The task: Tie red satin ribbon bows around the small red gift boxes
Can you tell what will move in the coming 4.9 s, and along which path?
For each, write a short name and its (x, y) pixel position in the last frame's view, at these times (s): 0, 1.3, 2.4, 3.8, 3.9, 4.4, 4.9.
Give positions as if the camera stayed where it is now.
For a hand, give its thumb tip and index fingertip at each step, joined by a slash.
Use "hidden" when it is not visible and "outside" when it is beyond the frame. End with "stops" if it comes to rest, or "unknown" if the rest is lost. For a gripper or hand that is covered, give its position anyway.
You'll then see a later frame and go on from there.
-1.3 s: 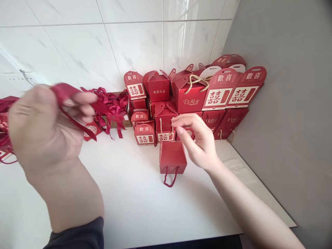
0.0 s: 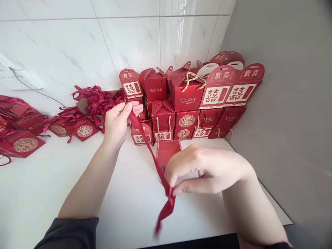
red satin ribbon: (156, 163) (176, 145) (156, 144) (169, 144) (170, 145) (173, 160) (176, 150)
left hand: (132, 102)/(137, 103) (159, 161)/(178, 171) (165, 135)/(175, 145) (165, 144)/(164, 156) (165, 150)/(157, 166) (168, 168)/(162, 187) (176, 163)/(175, 169)
right hand: (178, 191)/(175, 202) (195, 118)/(206, 131) (171, 143)/(155, 137) (188, 113)/(169, 132) (194, 112)/(174, 133) (197, 119)/(182, 154) (198, 112)/(173, 133)

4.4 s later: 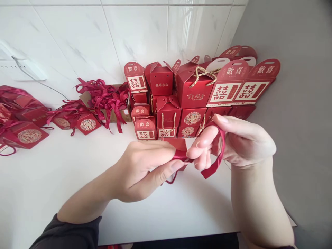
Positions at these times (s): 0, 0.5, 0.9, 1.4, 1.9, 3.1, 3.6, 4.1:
small red gift box with dark red cord handles: (175, 149) (175, 149) (175, 149) (175, 149) (175, 149) (180, 154) stops
red satin ribbon: (184, 156) (186, 147) (203, 188) (208, 142) (195, 154) (210, 165) (215, 166) (215, 166)
left hand: (178, 165)/(171, 184) (184, 159)/(182, 166) (195, 241)/outside (170, 165)/(169, 172) (147, 174)/(141, 176) (190, 149)/(182, 147) stops
right hand: (211, 114)/(193, 151) (213, 106)/(183, 129) (194, 113)/(186, 126) unknown

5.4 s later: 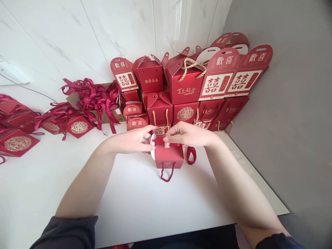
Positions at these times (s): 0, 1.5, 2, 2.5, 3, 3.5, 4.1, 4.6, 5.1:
left hand: (157, 148)/(161, 130) (156, 148)/(161, 132) (158, 149)/(164, 134) (159, 149)/(163, 132) (158, 146)/(162, 132) (155, 140)/(162, 131) (152, 143)/(162, 131) (155, 141)/(148, 147) (149, 139)/(145, 144)

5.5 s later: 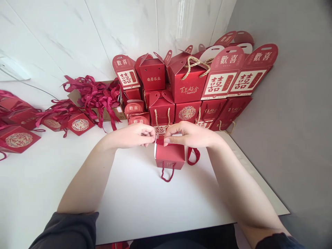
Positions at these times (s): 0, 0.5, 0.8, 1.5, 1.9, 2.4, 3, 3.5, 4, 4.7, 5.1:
small red gift box with dark red cord handles: (170, 153) (170, 153) (170, 153) (161, 150) (161, 150) (159, 146) (157, 138) (155, 134) (160, 132) (163, 135) (163, 135)
red satin ribbon: (190, 152) (174, 141) (172, 141) (155, 141) (157, 142) (157, 137) (140, 113) (149, 102) (157, 100) (163, 109) (162, 111)
left hand: (155, 140)/(152, 145) (133, 129)/(130, 131) (161, 139)/(157, 143) (132, 141)/(121, 143) (128, 151)/(122, 161) (112, 135)/(105, 147) (138, 125)/(149, 98) (151, 91)/(150, 82) (156, 74)/(152, 79) (167, 91)/(160, 94) (164, 92)/(160, 96)
right hand: (166, 142)/(165, 147) (185, 131)/(187, 136) (189, 147)/(196, 152) (180, 137)/(177, 135) (182, 135)/(191, 139) (186, 117)/(199, 123) (175, 89)/(179, 94) (176, 79)/(178, 85) (170, 83)/(171, 89) (170, 92)/(168, 95) (167, 97)/(168, 102)

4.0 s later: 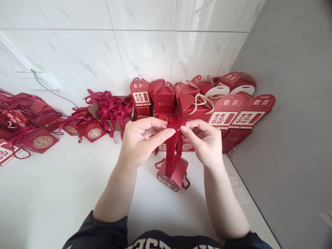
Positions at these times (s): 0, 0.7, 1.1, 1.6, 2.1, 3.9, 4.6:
small red gift box with dark red cord handles: (172, 172) (173, 170) (173, 170) (175, 169) (176, 168) (180, 174) (179, 178)
red satin ribbon: (172, 144) (174, 147) (174, 148) (181, 146) (182, 146) (185, 150) (185, 147)
left hand: (174, 131)/(170, 131) (179, 133)/(173, 133) (177, 133)/(173, 133) (173, 184)/(181, 156) (171, 182)/(177, 162) (183, 180)/(184, 170) (180, 178)/(182, 177)
right hand: (183, 128)/(182, 130) (182, 134)/(179, 135) (179, 137)/(179, 140) (188, 138)/(191, 142) (189, 138)/(192, 141) (188, 148)/(190, 155) (196, 129)/(195, 130)

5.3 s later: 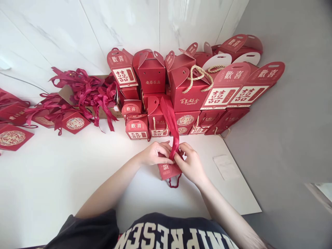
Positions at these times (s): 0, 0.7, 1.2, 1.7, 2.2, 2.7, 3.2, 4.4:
small red gift box with dark red cord handles: (170, 167) (169, 166) (172, 162) (175, 156) (169, 168) (167, 166) (168, 166) (166, 162)
red satin ribbon: (173, 131) (179, 167) (165, 163) (140, 178) (149, 170) (168, 164) (172, 168) (174, 170)
left hand: (173, 165)/(173, 165) (174, 157)/(172, 163) (176, 158)/(172, 162) (172, 163)/(164, 164) (172, 164)/(168, 167) (167, 164)/(169, 164) (171, 168)/(171, 165) (163, 160)/(167, 161)
right hand: (176, 153)/(175, 156) (183, 166)/(178, 161) (139, 181)/(140, 186) (145, 184)/(144, 181) (171, 158)/(175, 162) (176, 175)/(175, 177) (178, 179)/(174, 178) (172, 156)/(168, 156)

